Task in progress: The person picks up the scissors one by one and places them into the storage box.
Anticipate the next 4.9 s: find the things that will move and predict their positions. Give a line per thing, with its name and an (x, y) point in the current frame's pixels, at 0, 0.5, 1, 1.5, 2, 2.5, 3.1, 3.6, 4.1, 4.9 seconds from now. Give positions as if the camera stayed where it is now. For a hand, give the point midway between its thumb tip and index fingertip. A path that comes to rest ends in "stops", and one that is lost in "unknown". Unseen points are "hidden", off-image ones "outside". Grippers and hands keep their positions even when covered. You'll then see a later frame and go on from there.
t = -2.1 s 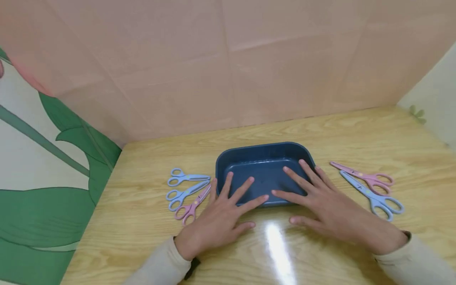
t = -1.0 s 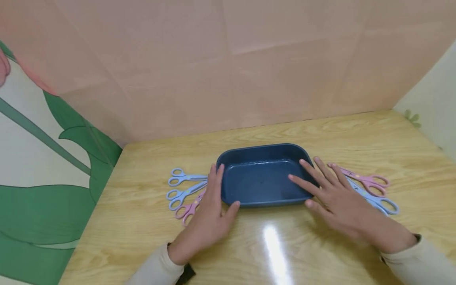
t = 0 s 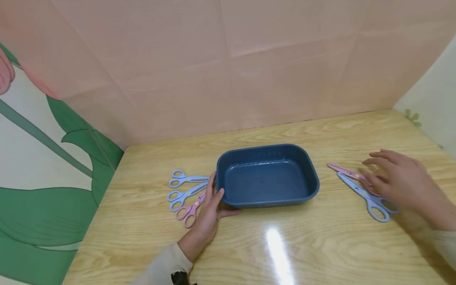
pink scissors: (358, 177) (358, 177) (359, 177) (351, 175) (335, 172) (334, 168) (335, 167) (334, 168) (335, 168) (336, 165)

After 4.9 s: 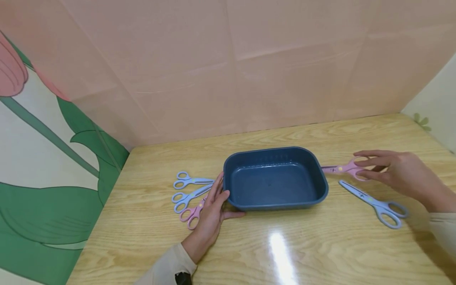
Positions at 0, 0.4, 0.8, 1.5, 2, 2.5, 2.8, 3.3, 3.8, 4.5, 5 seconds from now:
pink scissors: (343, 169) (345, 164) (346, 161) (348, 156) (347, 155) (340, 159) (335, 160) (326, 160) (316, 160) stops
light blue scissors: (373, 201) (373, 201) (373, 201) (373, 201) (373, 201) (373, 201) (373, 201) (373, 201) (373, 201) (361, 199) (355, 201)
right hand: (366, 172) (368, 164) (370, 161) (373, 158) (373, 158) (364, 162) (359, 163) (350, 164) (339, 163) (334, 160) (336, 160)

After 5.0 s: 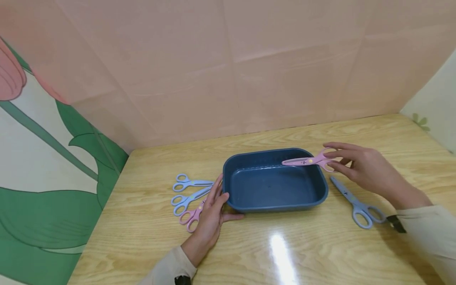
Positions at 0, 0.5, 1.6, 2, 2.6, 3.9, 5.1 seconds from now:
pink scissors: (313, 161) (313, 161) (305, 165) (303, 169) (297, 177) (277, 189) (277, 189)
right hand: (335, 161) (336, 157) (326, 163) (324, 168) (319, 179) (317, 177) (358, 202)

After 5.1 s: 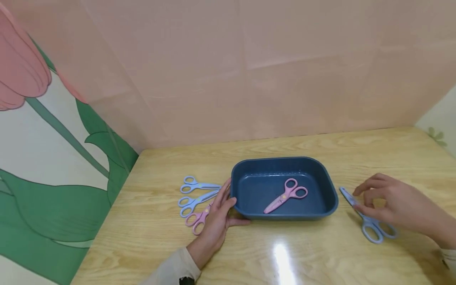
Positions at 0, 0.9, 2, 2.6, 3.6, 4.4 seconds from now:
light blue scissors: (363, 215) (363, 207) (359, 196) (360, 192) (356, 194) (356, 187)
right hand: (369, 214) (381, 223) (382, 207) (383, 199) (377, 198) (378, 187)

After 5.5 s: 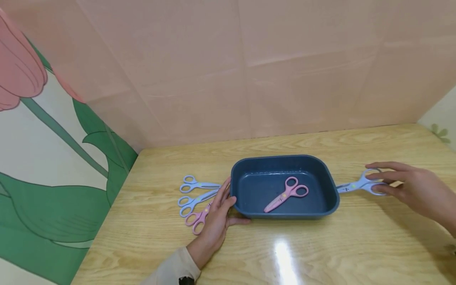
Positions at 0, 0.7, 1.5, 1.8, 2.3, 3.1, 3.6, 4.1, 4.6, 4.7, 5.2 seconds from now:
light blue scissors: (358, 184) (359, 179) (363, 168) (364, 164) (348, 169) (329, 171) (319, 168) (307, 171) (306, 173) stops
right hand: (379, 188) (383, 180) (386, 171) (391, 170) (374, 173) (354, 175) (344, 171) (332, 172) (330, 174) (330, 174) (328, 177)

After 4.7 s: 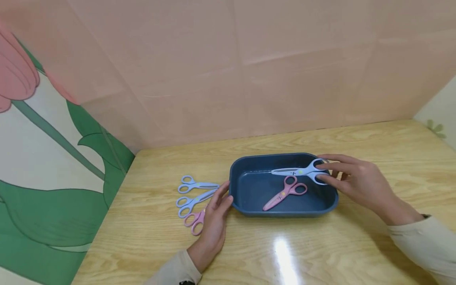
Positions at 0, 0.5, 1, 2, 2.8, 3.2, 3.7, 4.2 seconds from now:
light blue scissors: (305, 171) (303, 174) (289, 176) stops
right hand: (328, 172) (327, 175) (330, 163) (335, 164) stops

